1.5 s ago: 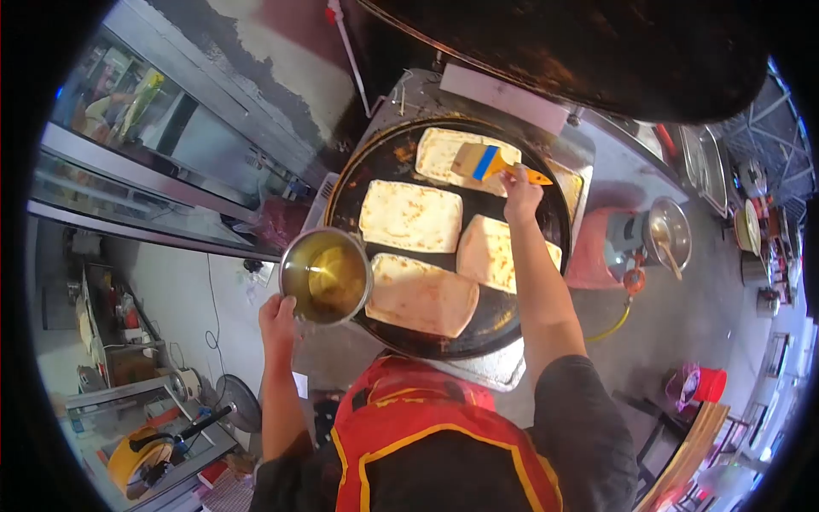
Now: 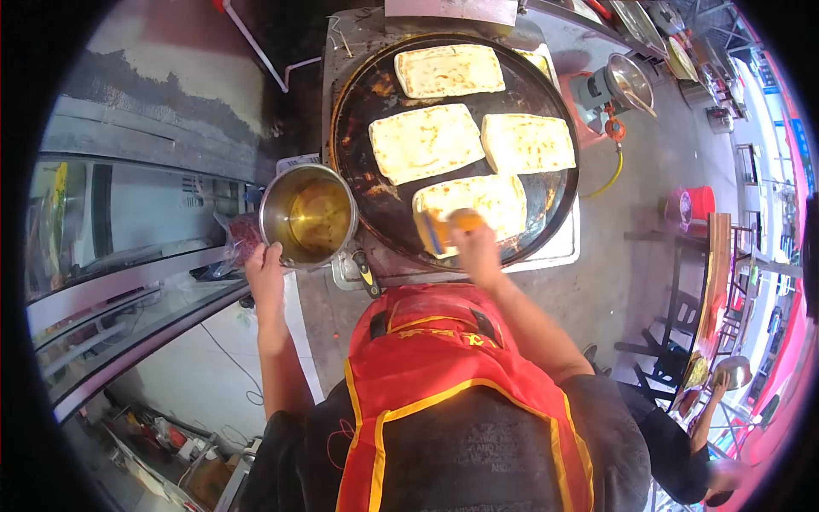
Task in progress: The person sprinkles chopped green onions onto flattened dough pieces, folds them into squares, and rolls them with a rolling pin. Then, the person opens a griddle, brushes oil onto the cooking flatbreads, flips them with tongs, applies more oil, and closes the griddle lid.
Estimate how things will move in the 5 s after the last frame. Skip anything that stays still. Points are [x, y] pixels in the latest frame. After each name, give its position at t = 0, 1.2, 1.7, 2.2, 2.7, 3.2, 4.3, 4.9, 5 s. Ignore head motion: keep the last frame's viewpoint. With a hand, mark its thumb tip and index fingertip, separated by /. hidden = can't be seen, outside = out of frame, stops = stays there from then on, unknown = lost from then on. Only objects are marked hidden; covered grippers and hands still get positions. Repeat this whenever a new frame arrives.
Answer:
steel oil pot: [308, 215] [292, 244] [320, 231] [349, 229] [351, 239] [324, 266] [332, 230] [347, 228] [339, 238]
orange and blue basting brush: [448, 228] [474, 113] [571, 141] [485, 147] [559, 81] [430, 43] [516, 71] [364, 199] [354, 207]
left hand: [276, 243]/[283, 246] [270, 280]/[275, 276] [294, 268]/[299, 266] [320, 264]/[325, 263] [324, 275]/[330, 278] [303, 300]/[307, 317] [300, 268]/[307, 278] [316, 266]/[319, 269] [309, 277]/[314, 281]
right hand: [457, 229]/[456, 226] [467, 123]/[466, 113] [583, 129]/[579, 130] [495, 150]/[493, 141] [557, 80]/[559, 76] [432, 33]/[436, 36] [548, 66]/[541, 69] outside unknown

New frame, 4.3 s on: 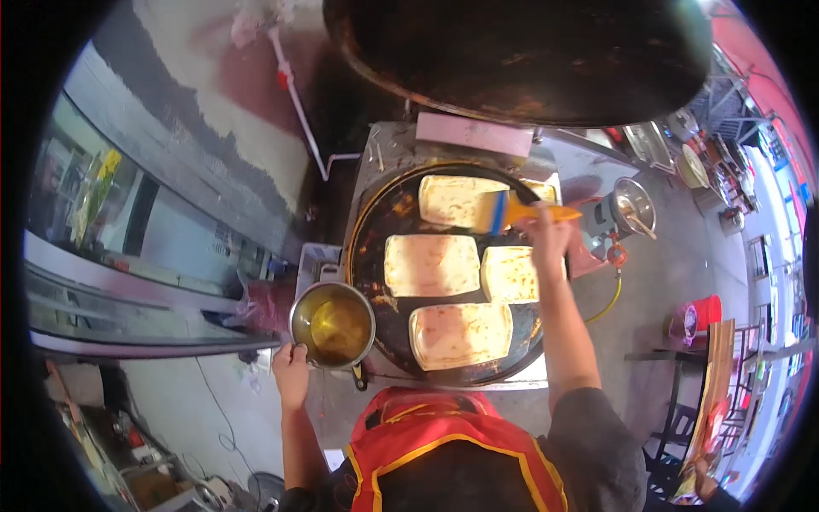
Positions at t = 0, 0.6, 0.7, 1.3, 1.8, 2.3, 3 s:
steel oil pot: [333, 325] [345, 327] [337, 334] [292, 353] [257, 389] [276, 462] [202, 457]
orange and blue basting brush: [509, 212] [363, 308] [354, 312] [300, 332] [254, 369] [270, 446] [194, 452]
round metal griddle lid: [518, 54] [518, 54] [518, 54] [531, 46] [501, 260] [477, 272] [455, 276]
left hand: [300, 348]/[304, 357] [313, 350]/[315, 353] [306, 357]/[309, 361] [267, 378]/[272, 381] [244, 420]/[248, 415] [267, 486]/[268, 483] [208, 478]/[215, 481]
right hand: [537, 208]/[532, 210] [412, 163]/[412, 134] unknown

